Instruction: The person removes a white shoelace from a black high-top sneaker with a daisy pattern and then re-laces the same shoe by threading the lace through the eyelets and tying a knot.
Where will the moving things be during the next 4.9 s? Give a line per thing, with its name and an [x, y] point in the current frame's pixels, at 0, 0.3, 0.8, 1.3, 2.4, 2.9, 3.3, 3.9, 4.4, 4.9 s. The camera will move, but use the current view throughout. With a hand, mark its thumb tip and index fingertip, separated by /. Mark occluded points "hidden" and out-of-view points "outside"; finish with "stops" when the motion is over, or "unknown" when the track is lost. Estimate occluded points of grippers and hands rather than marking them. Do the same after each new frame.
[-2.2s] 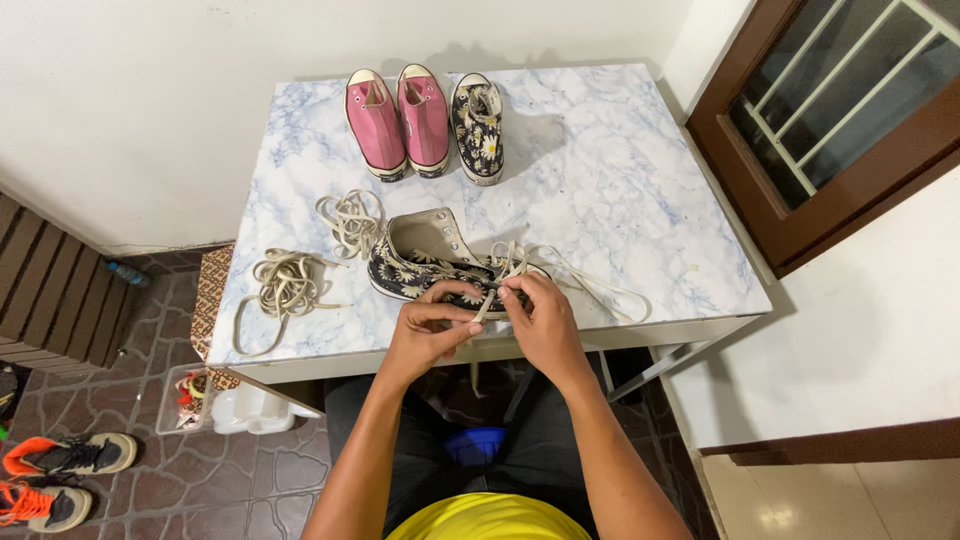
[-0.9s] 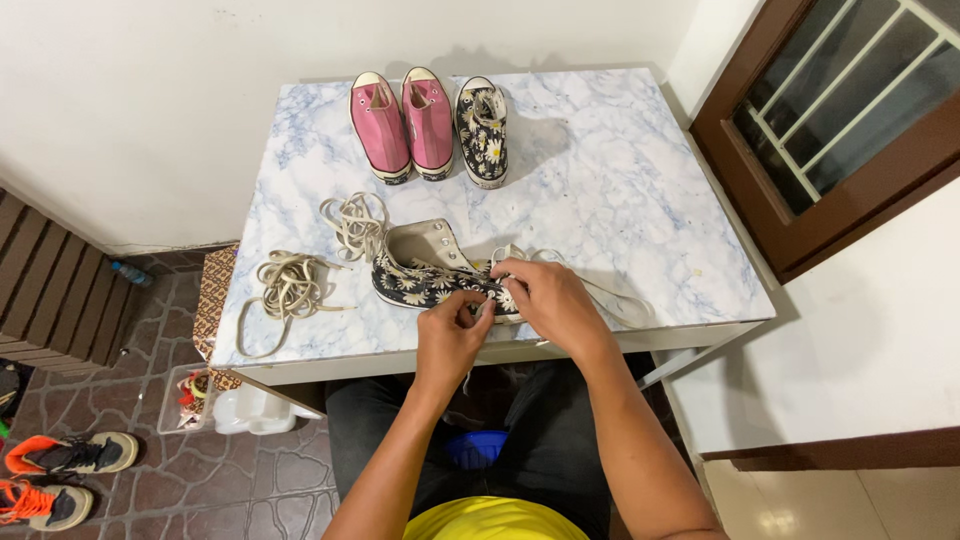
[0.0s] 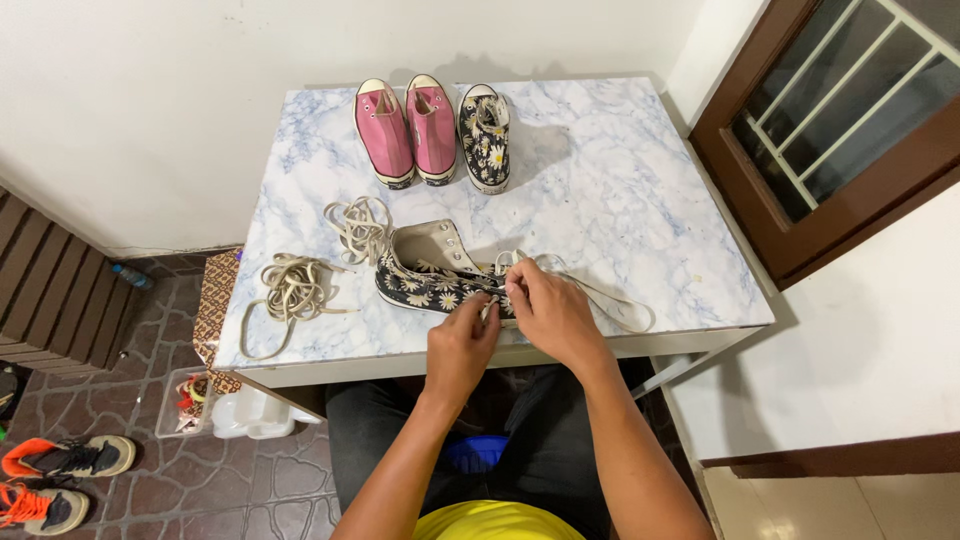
left hand: [496, 309]/[487, 298] [495, 309]/[490, 299] [484, 309]/[484, 309] [483, 327]/[480, 329] [496, 313]/[488, 304] [494, 329]/[493, 324] [487, 350]/[488, 346] [427, 338]/[407, 362] [483, 325]/[466, 312] [477, 305]/[470, 307]
right hand: [511, 287]/[515, 281] [513, 287]/[517, 284] [514, 282]/[515, 280] [505, 306]/[512, 290] [507, 305]/[528, 273] [509, 304]/[524, 282] [509, 304]/[524, 279] [507, 303]/[526, 269] [526, 290]/[526, 260] [524, 308]/[532, 269]

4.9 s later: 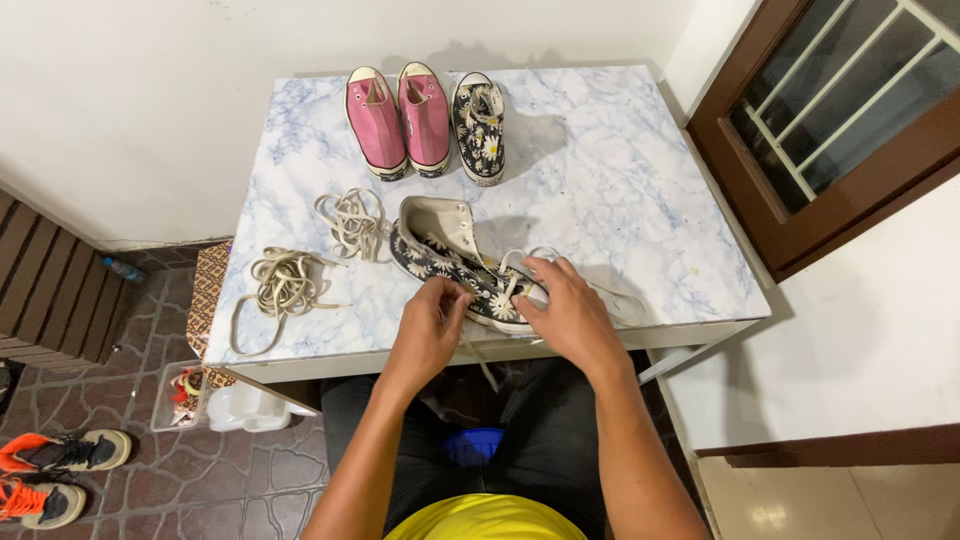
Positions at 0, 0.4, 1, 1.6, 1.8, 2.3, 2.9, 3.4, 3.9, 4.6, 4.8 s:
black daisy-pattern high-top sneaker: [459, 270] [464, 274] [467, 277] [465, 276] [467, 277] [467, 275] [467, 275] [467, 277] [482, 274] stops
white shoelace: [506, 282] [504, 295] [489, 307] [478, 307] [481, 309] [482, 309] [480, 309] [494, 301] [525, 301] [479, 329] [481, 334]
left hand: [470, 298]/[463, 300] [470, 306]/[464, 301] [433, 304]/[434, 307] [412, 283]/[408, 301] [378, 250]/[376, 274] [245, 242]/[209, 238] [461, 294]/[428, 314] [472, 305]/[443, 276] [508, 352]/[489, 290] [257, 249]/[289, 268] [228, 268]/[264, 282]
right hand: [517, 301]/[525, 261] [511, 278]/[505, 259] [527, 284]/[527, 287] [542, 274]/[549, 295] [573, 248]/[562, 266] [707, 216]/[691, 194] [486, 288]/[502, 284] [572, 245]/[558, 238] [627, 205]/[605, 193] [534, 362]/[528, 379] [552, 365]/[534, 366]

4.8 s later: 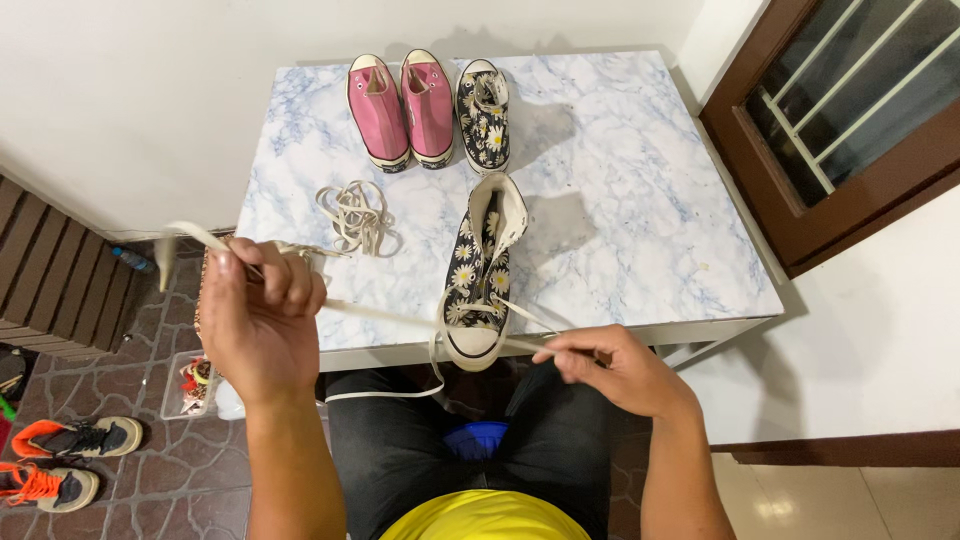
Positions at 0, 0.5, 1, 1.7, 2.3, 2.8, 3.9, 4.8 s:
white shoelace: [483, 330] [500, 359] [498, 365] [466, 316] [455, 308] [464, 306] stops
left hand: [223, 260]/[261, 275] [509, 386]/[495, 413] [511, 450]/[511, 476] [478, 336]/[479, 323] [459, 278]/[452, 281] [452, 272]/[453, 256] [473, 269]/[470, 263] [475, 272]/[476, 264]
right hand: [556, 362]/[538, 361] [542, 328]/[505, 339] [770, 309]/[686, 317] [459, 342]/[454, 345] [472, 272]/[490, 245] [484, 264]/[488, 273] [490, 263]/[491, 267] [489, 274]/[488, 272]

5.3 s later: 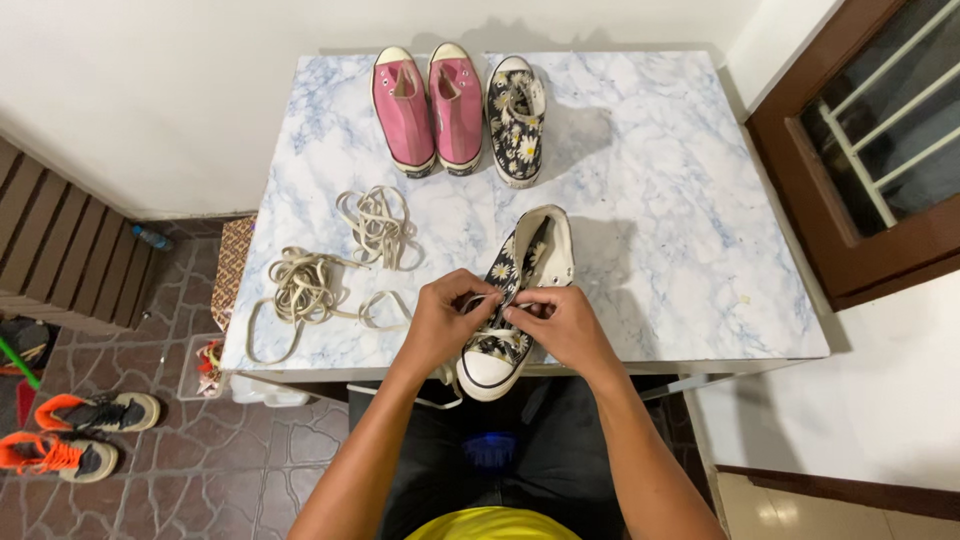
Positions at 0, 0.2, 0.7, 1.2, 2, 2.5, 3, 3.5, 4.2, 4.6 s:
black daisy-pattern high-top sneaker: [516, 301] [515, 300] [522, 292] [529, 292] [539, 305] [539, 306] [544, 299] [549, 305] stops
white shoelace: [489, 330] [489, 331] [495, 328] [495, 287] [485, 310] [490, 297] [512, 339] [523, 321] [520, 318] [517, 313]
left hand: [496, 299]/[494, 295] [495, 300]/[492, 297] [477, 283]/[474, 273] [496, 306]/[500, 280] [422, 378]/[429, 346] [414, 223]/[413, 205] [477, 355]/[493, 344] [498, 327]/[494, 308] [510, 302]/[504, 289] [518, 312]/[503, 305]
right hand: [508, 314]/[508, 310] [508, 310]/[508, 307] [513, 298]/[513, 294] [533, 300]/[534, 291] [533, 308]/[532, 301] stops

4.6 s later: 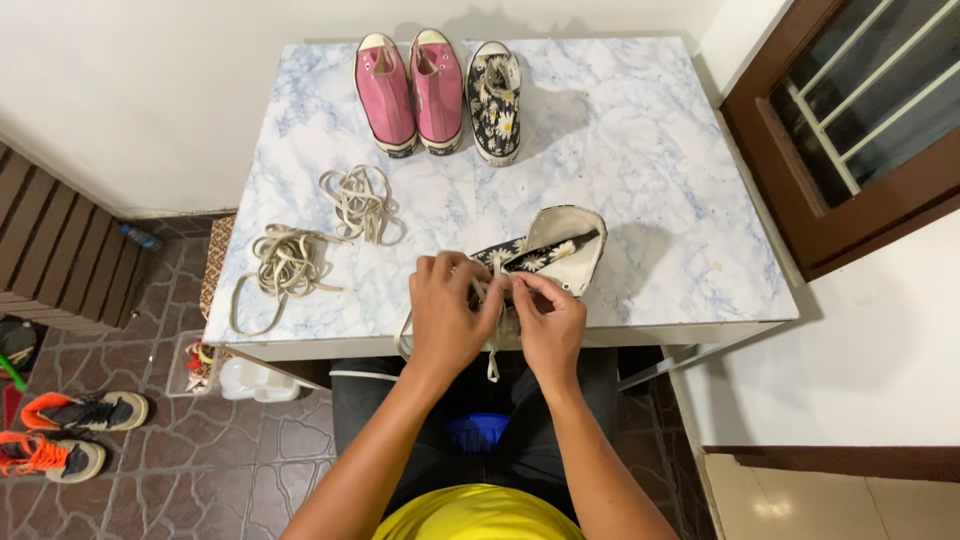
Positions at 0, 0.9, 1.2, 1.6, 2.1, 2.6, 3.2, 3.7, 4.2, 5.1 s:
white shoelace: [497, 279] [485, 277] [483, 284] [467, 262] [498, 253] [496, 263] [499, 270] [493, 257] [497, 256] [502, 264]
left hand: [496, 277]/[483, 271] [476, 363]/[493, 314] [451, 334]/[457, 326] [349, 157]/[314, 83] [491, 265]/[489, 256] [484, 253]/[483, 254] [488, 253]/[487, 250] [489, 254]/[489, 252] [486, 243]/[479, 249] [485, 246]/[485, 247]
right hand: [516, 279]/[511, 273] [511, 278]/[508, 273] [511, 279]/[509, 275] [512, 278]/[509, 274] [514, 278]/[511, 276] [507, 286]/[506, 277] [512, 314]/[512, 313] [498, 283]/[502, 272] [499, 266]/[504, 264] [508, 285]/[506, 282]

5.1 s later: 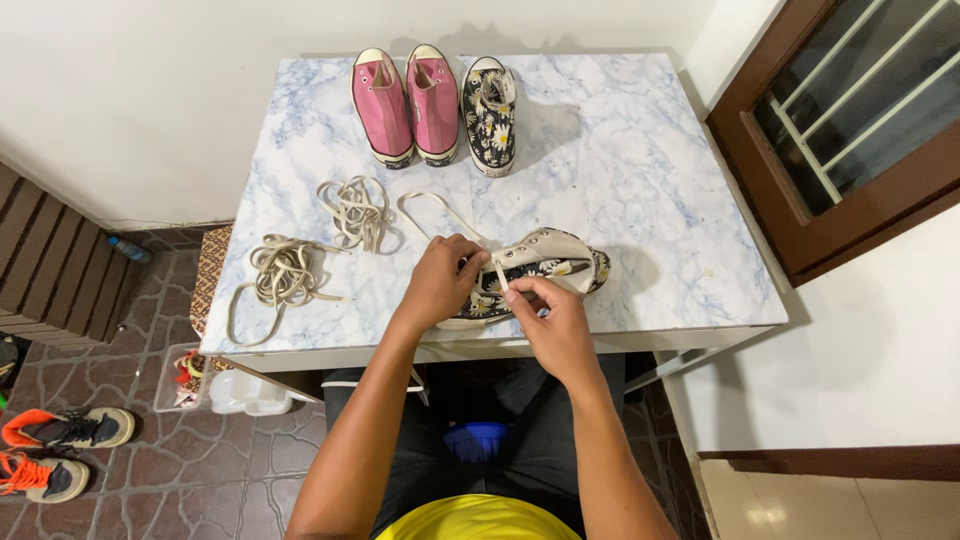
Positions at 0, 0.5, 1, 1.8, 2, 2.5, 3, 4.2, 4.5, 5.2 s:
right hand: [506, 294]/[504, 291] [512, 311]/[507, 309] [491, 277]/[505, 269] [506, 297]/[506, 299] [510, 302]/[509, 307] [511, 288]/[510, 296] [496, 280]/[501, 281] [521, 327]/[525, 337] [506, 286]/[511, 279] [506, 285]/[508, 287]

